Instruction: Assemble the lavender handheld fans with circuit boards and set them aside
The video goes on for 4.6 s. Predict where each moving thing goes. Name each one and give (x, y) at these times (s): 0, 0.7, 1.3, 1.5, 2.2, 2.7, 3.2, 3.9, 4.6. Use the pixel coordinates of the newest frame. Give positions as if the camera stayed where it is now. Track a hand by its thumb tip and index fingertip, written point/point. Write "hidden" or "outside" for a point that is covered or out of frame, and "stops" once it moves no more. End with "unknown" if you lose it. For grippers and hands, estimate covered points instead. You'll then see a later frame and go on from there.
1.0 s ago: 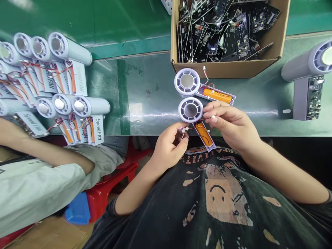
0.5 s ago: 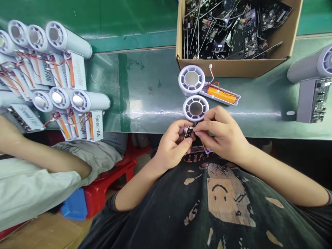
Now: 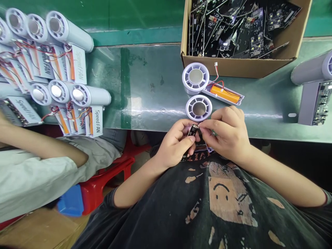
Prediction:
left hand: (196, 136)/(197, 126) (203, 134)/(198, 135) (198, 135)/(189, 121) (197, 137)/(194, 126) (198, 134)/(197, 124) (199, 135)/(200, 124) (200, 138)/(201, 125) (192, 135)/(193, 124) (196, 134)/(196, 137)
right hand: (202, 126)/(200, 127) (203, 132)/(198, 136) (206, 128)/(205, 134) (206, 127)/(206, 135) (205, 124)/(208, 132) (207, 123)/(209, 132) (207, 123)/(205, 125) (210, 127)/(207, 127) (200, 132)/(196, 136)

